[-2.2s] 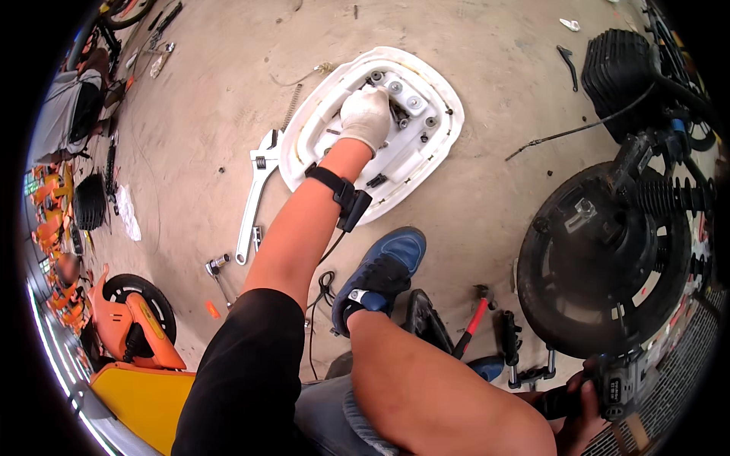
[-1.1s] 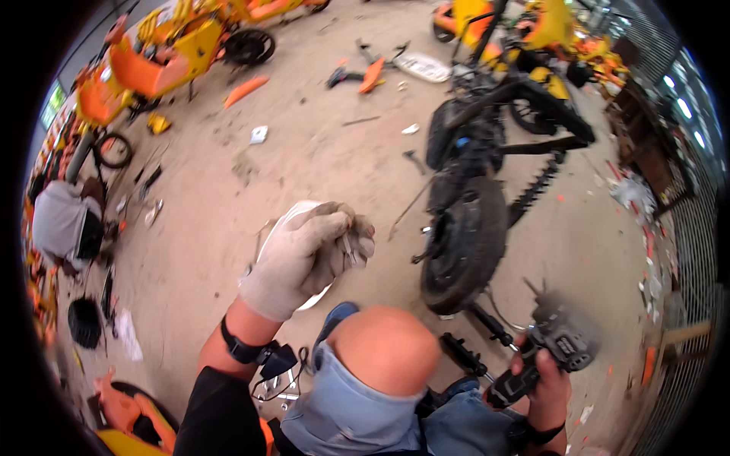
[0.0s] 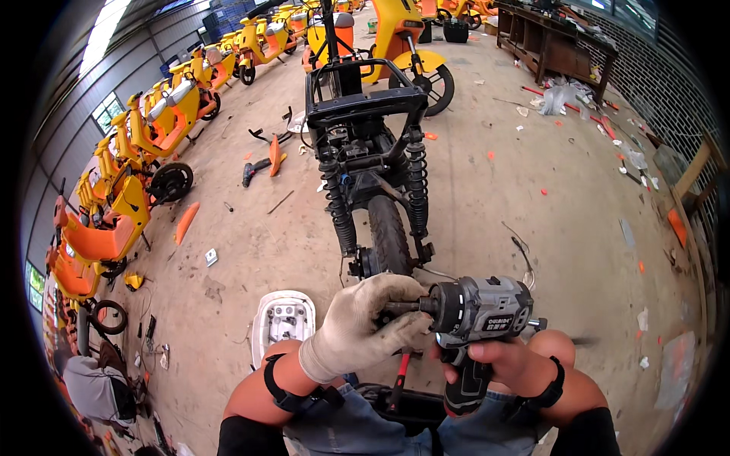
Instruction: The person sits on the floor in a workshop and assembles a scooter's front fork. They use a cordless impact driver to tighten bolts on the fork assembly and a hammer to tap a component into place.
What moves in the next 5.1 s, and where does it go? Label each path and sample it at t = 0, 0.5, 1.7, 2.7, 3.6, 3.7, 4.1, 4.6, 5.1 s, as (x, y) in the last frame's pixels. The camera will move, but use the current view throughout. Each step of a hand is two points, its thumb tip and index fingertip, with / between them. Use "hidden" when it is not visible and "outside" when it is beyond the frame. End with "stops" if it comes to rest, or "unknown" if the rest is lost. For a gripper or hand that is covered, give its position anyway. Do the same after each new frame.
grey cordless impact driver: (479, 317) (467, 314) (454, 344) (453, 341) (455, 348) (448, 350) (453, 346) (454, 350) (458, 345)
short dark driver bit: (399, 306) hidden hidden hidden (442, 340) hidden hidden hidden hidden
left hand: (423, 322)/(419, 294) (400, 303)/(402, 291) (419, 341)/(440, 331) (418, 338)/(436, 326) (446, 349)/(436, 326) (449, 351)/(429, 325) (451, 354)/(438, 343) (443, 351)/(434, 348) (447, 345)/(437, 341)
right hand: (472, 351)/(435, 323) (459, 341)/(433, 317) (441, 348)/(440, 331) (441, 349)/(442, 331) (450, 361)/(451, 344) (449, 361)/(451, 345) (452, 353)/(449, 339) (450, 355)/(447, 339) (449, 352)/(448, 333)

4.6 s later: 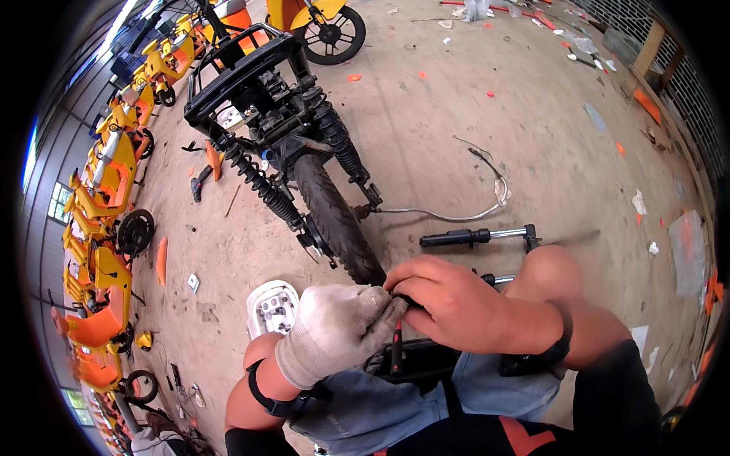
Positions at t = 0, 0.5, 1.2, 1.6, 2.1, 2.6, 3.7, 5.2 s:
grey cordless impact driver: (411, 303) (413, 297) (421, 308) (416, 310) (411, 300) (400, 296) (421, 288) (416, 295)
left hand: (397, 309)/(387, 308) (397, 302)/(386, 299) (395, 314)/(372, 316) (389, 316)/(377, 316) (317, 256)/(324, 268) (237, 336)/(246, 344) (365, 285)/(375, 232) (387, 318)/(397, 297)
right hand: (410, 310)/(397, 294) (408, 307)/(395, 287) (400, 320)/(390, 296) (405, 322)/(390, 299) (407, 316)/(407, 296) (415, 304)/(412, 286) (408, 304)/(409, 280) (408, 312)/(403, 291)

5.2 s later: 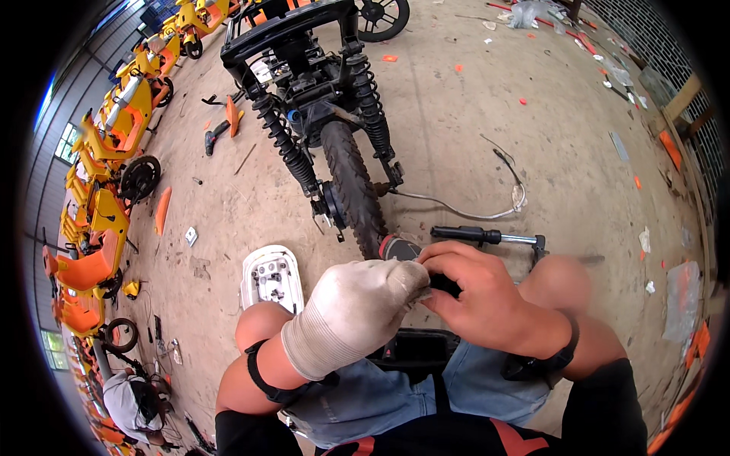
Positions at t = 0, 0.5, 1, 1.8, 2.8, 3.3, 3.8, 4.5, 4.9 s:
grey cordless impact driver: (436, 279) (441, 280) (441, 279) (449, 277) (459, 278) (467, 300) (467, 307) (590, 263) hidden
metal screwdriver bit: hidden hidden (410, 274) hidden (465, 229) (470, 243) (474, 256) (500, 143) hidden
left hand: (403, 299)/(419, 278) (404, 291)/(422, 270) (405, 285)/(406, 268) (418, 308)/(415, 232) (427, 307)/(429, 264) (437, 327)/(434, 281) (440, 336)/(431, 292) (542, 351)/(527, 290) (590, 354)/(572, 322)
right hand: (424, 296)/(424, 273) (426, 294)/(426, 270) (422, 294)/(423, 269) (441, 279)/(442, 259) (484, 242)/(470, 217) (475, 249)/(466, 243) (474, 231)/(460, 237) (595, 314)/(512, 248) unknown

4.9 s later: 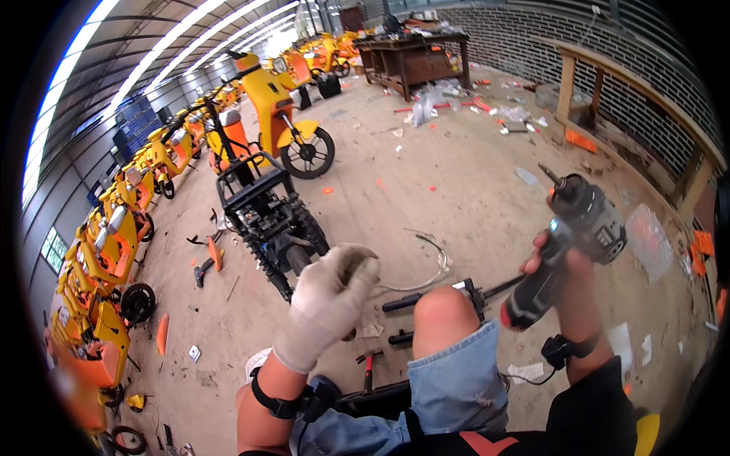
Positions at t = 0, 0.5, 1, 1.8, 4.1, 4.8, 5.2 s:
grey cordless impact driver: (579, 228) (511, 289) (505, 326) (490, 310) (490, 310) (496, 311) (491, 306)
black and chrome front fork: (462, 299) (452, 298) (460, 314) (453, 298) stops
metal screwdriver bit: (547, 173) (507, 277) (487, 315) hidden hidden hidden hidden
left hand: (376, 265)/(375, 263) (410, 330)/(406, 328) (440, 344)/(438, 331) (455, 321)/(448, 314) (456, 318)/(456, 315) stops
right hand: (572, 251)/(544, 216) (506, 305)/(506, 305) (494, 333)/(497, 327) (481, 318)/(481, 313) (479, 320)/(481, 319) (489, 321)/(491, 308) (493, 316)/(485, 295)

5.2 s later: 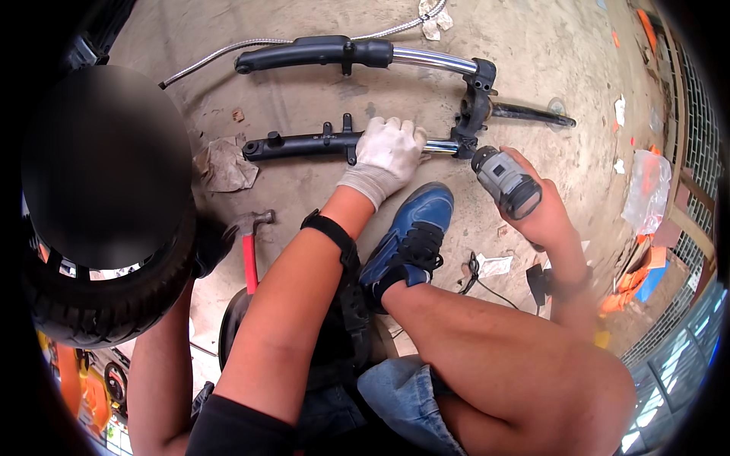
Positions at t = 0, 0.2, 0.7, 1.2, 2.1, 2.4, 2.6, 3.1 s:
right hand: (502, 208)/(502, 148) (504, 206)/(505, 148) (500, 209)/(506, 153) (499, 209)/(502, 156) (498, 215)/(503, 154) (486, 208)/(507, 155) (487, 203)/(493, 184) (484, 210)/(499, 172)

